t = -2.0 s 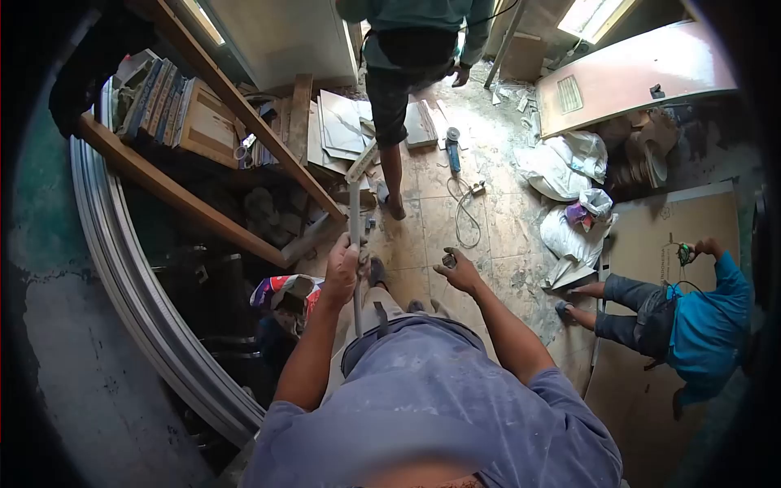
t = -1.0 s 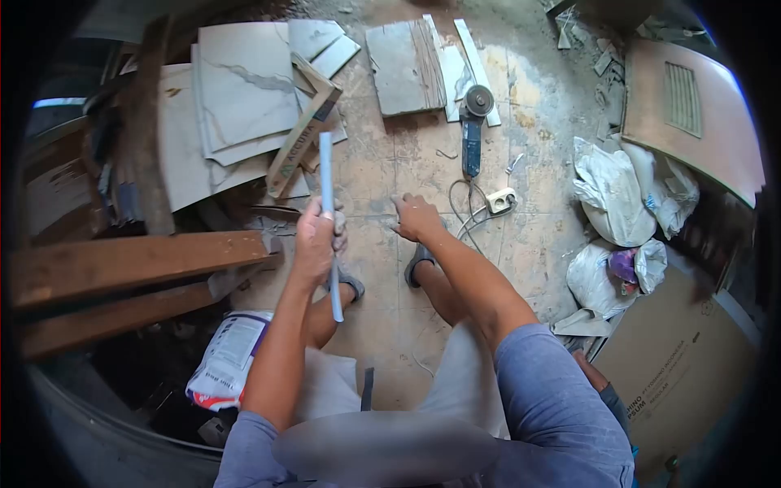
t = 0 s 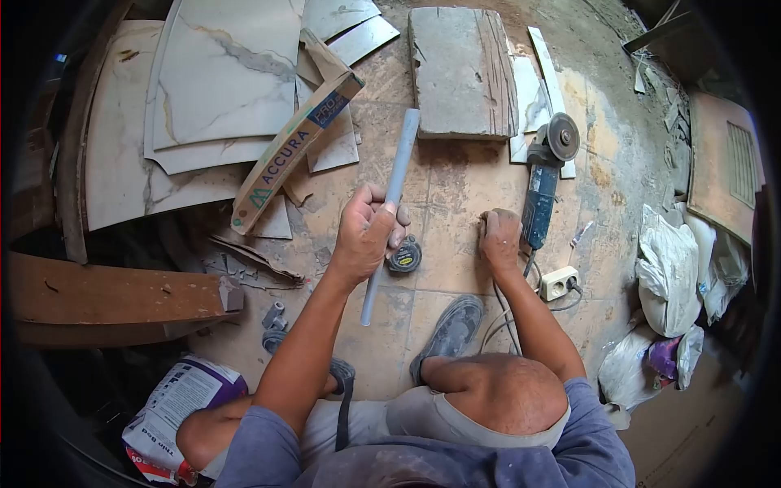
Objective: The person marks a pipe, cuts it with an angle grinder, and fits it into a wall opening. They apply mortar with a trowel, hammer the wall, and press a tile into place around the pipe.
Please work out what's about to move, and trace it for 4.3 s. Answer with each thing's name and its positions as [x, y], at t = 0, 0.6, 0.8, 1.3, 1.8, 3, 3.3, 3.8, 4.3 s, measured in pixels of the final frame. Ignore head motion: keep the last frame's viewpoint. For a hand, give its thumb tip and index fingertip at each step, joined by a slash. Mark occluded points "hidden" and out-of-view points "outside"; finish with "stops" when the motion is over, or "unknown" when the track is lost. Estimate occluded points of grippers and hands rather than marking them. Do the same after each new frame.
grey PVC pipe: [390, 217] [416, 218] [412, 217] [406, 220] [399, 213] [424, 163] [479, 112] [507, 108] [505, 111]
blue angle grinder: [545, 178] [545, 178] [545, 178] [545, 178] [545, 178] [546, 178] [544, 181] [549, 245] [534, 213]
bent nail: [481, 221] [428, 221] [426, 220] [421, 221] [444, 231] [455, 244] stops
left hand: [393, 201]/[393, 202] [420, 222]/[418, 215] [418, 221]/[416, 213] [413, 222]/[412, 213] [398, 211]/[402, 200] [356, 184]/[354, 171] [418, 132]/[410, 124] [459, 108]/[459, 99] [496, 255]/[495, 214]
right hand: [487, 223]/[487, 218] [430, 233]/[440, 224] [426, 231]/[438, 223] [415, 233]/[430, 224] [440, 238]/[449, 232] [542, 179]/[563, 187] [535, 190]/[544, 187] [544, 264]/[549, 241] [514, 213]/[532, 205]

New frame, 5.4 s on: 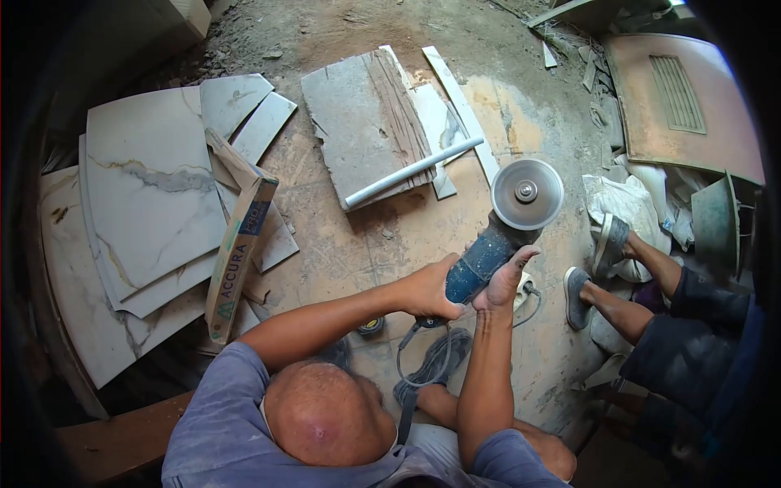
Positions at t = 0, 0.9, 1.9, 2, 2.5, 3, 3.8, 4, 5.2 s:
grey PVC pipe: [414, 170] [411, 164] [395, 169] stops
blue angle grinder: [491, 248] [477, 233] [447, 209] stops
left hand: [463, 312]/[472, 265] [372, 185]/[375, 173] [378, 183]/[378, 172] stops
right hand: [534, 246]/[497, 228] [468, 234]/[496, 202] [444, 223]/[473, 184] stops

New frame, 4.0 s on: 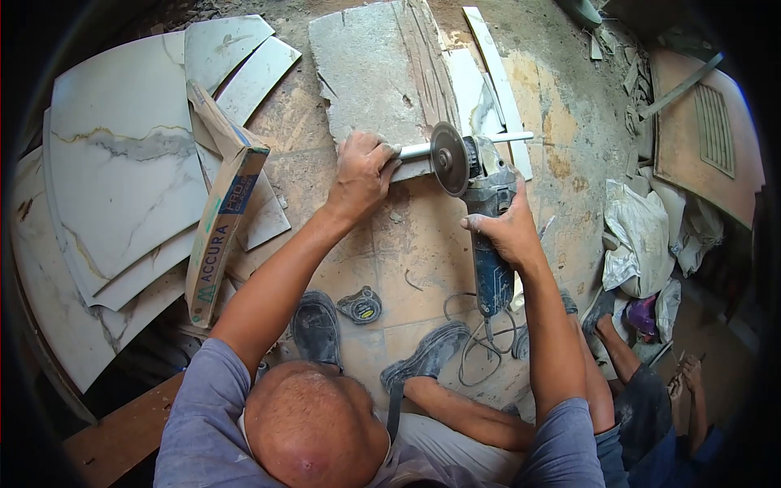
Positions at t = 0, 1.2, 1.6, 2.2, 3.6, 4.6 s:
grey PVC pipe: [416, 151] [415, 151] [414, 150] [413, 151] [384, 158] [408, 188]
blue angle grinder: [488, 217] [487, 217] [487, 216] [486, 215] [509, 234] [488, 249]
left hand: [396, 164]/[397, 154] [396, 163]/[395, 155] [395, 164]/[396, 153] [395, 162]/[396, 152] [378, 162]/[386, 158] [397, 192]/[400, 180]
right hand: [467, 221]/[511, 179] [467, 221]/[509, 177] [467, 221]/[501, 174] [465, 218]/[505, 176] [491, 238]/[524, 187] [470, 257]/[506, 205]

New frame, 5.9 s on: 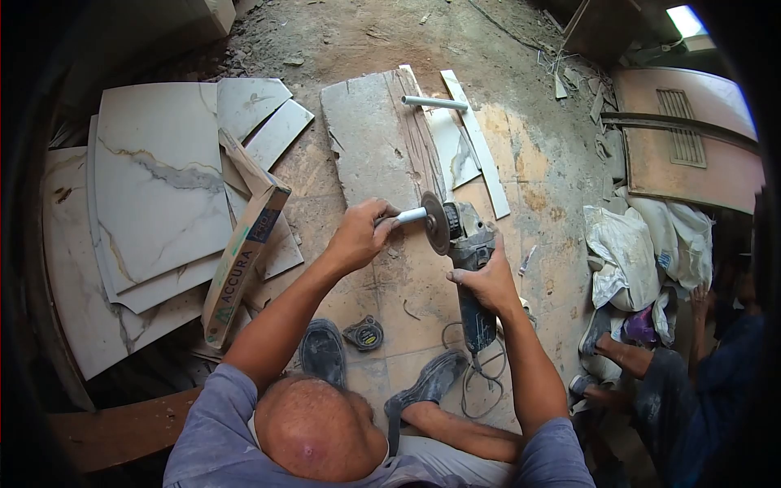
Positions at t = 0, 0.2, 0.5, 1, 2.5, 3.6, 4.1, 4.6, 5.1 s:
grey PVC pipe: [403, 217] [403, 217] [399, 215] [387, 217] [364, 290] hidden hidden hidden hidden
blue angle grinder: [470, 266] [470, 265] [475, 264] [473, 263] [408, 264] [445, 286] [445, 286] hidden hidden
left hand: [395, 223]/[395, 215] [396, 221]/[396, 213] [393, 218]/[397, 214] [386, 225]/[395, 228] [370, 309]/[371, 273] unknown
right hand: [454, 273]/[484, 228] [455, 273]/[485, 228] [461, 262]/[487, 229] [504, 247]/[468, 250] [392, 262]/[414, 272] unknown

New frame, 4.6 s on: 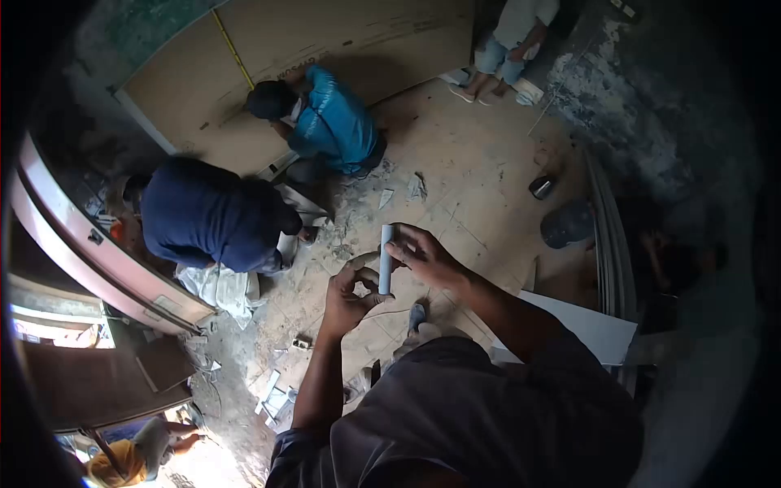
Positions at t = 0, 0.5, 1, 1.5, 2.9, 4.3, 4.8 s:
grey PVC pipe: [386, 260] [498, 117] [508, 57] [551, 59] hidden outside [583, 4]
left hand: [391, 301]/[377, 256] [470, 146]/[462, 122] [491, 55]/[490, 46] [546, 50]/[546, 46] [558, 10]/[560, 13] outside outside
right hand: [387, 249]/[384, 246] [511, 113]/[511, 110] [519, 60]/[521, 63] [558, 66]/[551, 69] [574, 45]/[573, 49] outside outside

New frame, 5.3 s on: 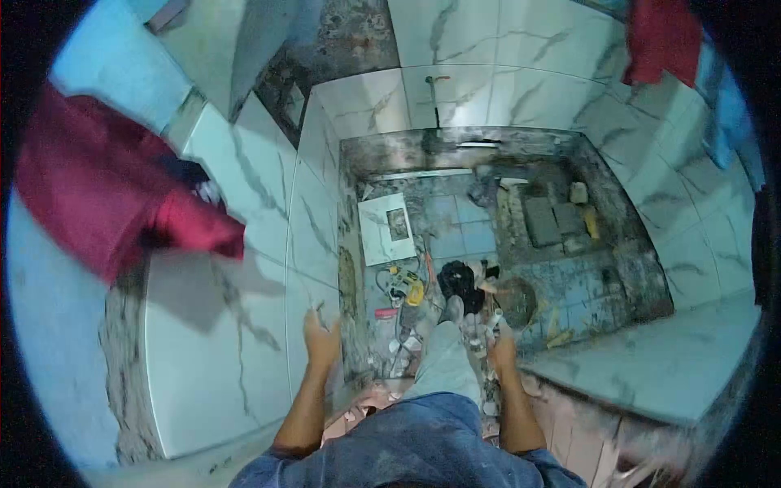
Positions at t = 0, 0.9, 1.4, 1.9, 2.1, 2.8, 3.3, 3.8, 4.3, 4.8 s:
grey PVC pipe: [495, 325] [430, 133] [362, 99] [301, 98] [291, 100] [291, 100] [293, 102] [292, 99] [285, 99] [284, 98]
left hand: [337, 316]/[323, 304] [305, 263]/[281, 248] [316, 114]/[309, 114] [297, 102]/[291, 105] [297, 100]/[294, 103] [297, 98]/[290, 101] [295, 99]/[291, 102] [297, 101]/[290, 100] [289, 101]/[282, 100] [288, 100]/[281, 99]
right hand: [491, 332]/[495, 325] [426, 135]/[429, 135] [360, 102]/[361, 100] [307, 101]/[303, 96] [300, 105]/[294, 100] [299, 107]/[293, 101] [300, 100]/[297, 98] [293, 101]/[293, 98] stops

